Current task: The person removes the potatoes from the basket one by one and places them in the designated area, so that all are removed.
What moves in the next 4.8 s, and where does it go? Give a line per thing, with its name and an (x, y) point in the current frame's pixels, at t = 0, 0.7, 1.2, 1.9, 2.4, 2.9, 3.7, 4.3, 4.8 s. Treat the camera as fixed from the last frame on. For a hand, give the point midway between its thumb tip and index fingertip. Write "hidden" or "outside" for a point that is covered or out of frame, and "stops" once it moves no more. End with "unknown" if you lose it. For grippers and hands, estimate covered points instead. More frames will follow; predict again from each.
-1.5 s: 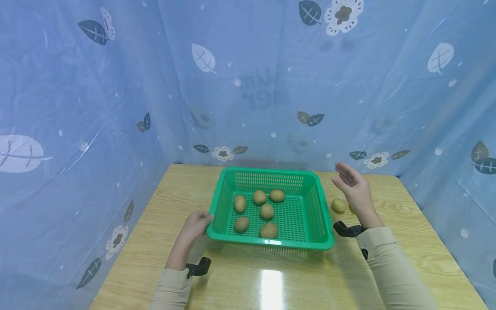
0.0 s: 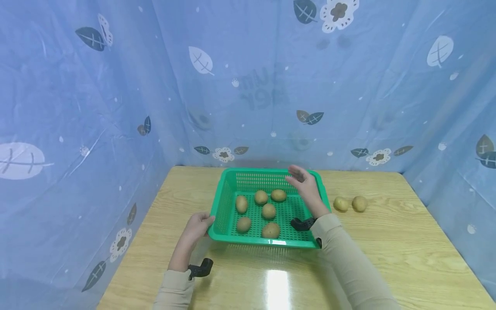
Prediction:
right hand: (289, 171) (284, 181) (284, 187) (284, 192) (284, 193) (283, 194) (280, 196) (280, 195) (278, 189)

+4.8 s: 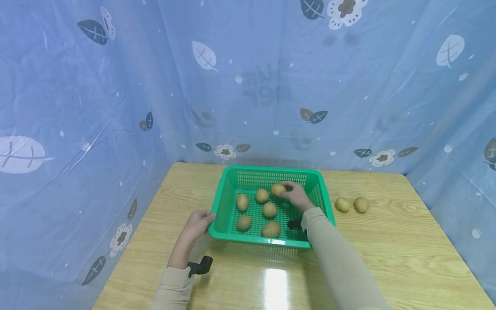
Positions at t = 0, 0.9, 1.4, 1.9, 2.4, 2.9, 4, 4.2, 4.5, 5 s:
oval yellow-brown potato: (279, 189) (281, 175) (284, 171) (298, 167) (319, 165) (345, 169) (372, 193) (376, 197) (380, 202) (381, 206)
right hand: (280, 188) (283, 174) (286, 170) (301, 167) (324, 164) (350, 167) (378, 191) (381, 195) (385, 201) (388, 204)

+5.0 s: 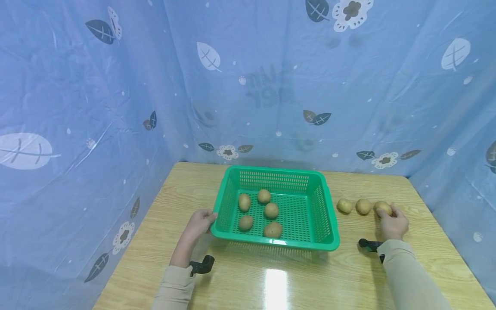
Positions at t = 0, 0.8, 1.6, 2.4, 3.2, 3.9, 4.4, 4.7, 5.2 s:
right hand: (390, 207) (386, 207) (387, 208) (397, 197) (376, 175) (356, 168) (343, 163) (328, 160) (302, 165)

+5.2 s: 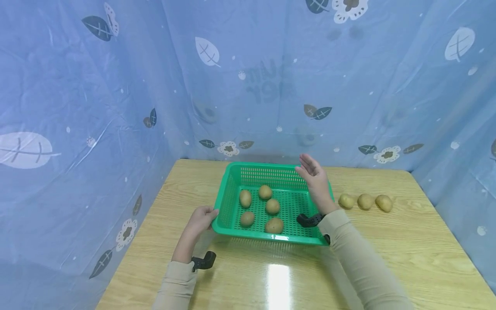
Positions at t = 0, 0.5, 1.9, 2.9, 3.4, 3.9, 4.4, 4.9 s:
round yellow-brown potato: (273, 207) (273, 207) (273, 207) (272, 206) (273, 205) (273, 202) (273, 193) (275, 188)
right hand: (303, 161) (287, 171) (275, 200) (273, 204) (273, 203) (274, 201) (274, 192) (275, 186)

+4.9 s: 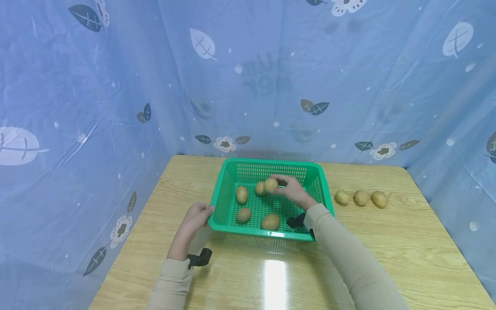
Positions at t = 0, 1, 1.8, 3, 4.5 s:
round yellow-brown potato: (271, 185) (277, 175) (291, 172) (355, 171) (402, 202)
right hand: (272, 183) (278, 172) (292, 169) (361, 167) (405, 200)

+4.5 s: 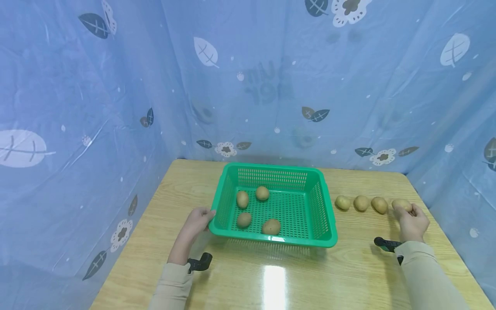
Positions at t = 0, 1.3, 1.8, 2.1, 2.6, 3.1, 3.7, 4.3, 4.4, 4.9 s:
right hand: (404, 205) (408, 207) (411, 209) (411, 208) (418, 201) (402, 185) (378, 173) (353, 164) (350, 163) (330, 163)

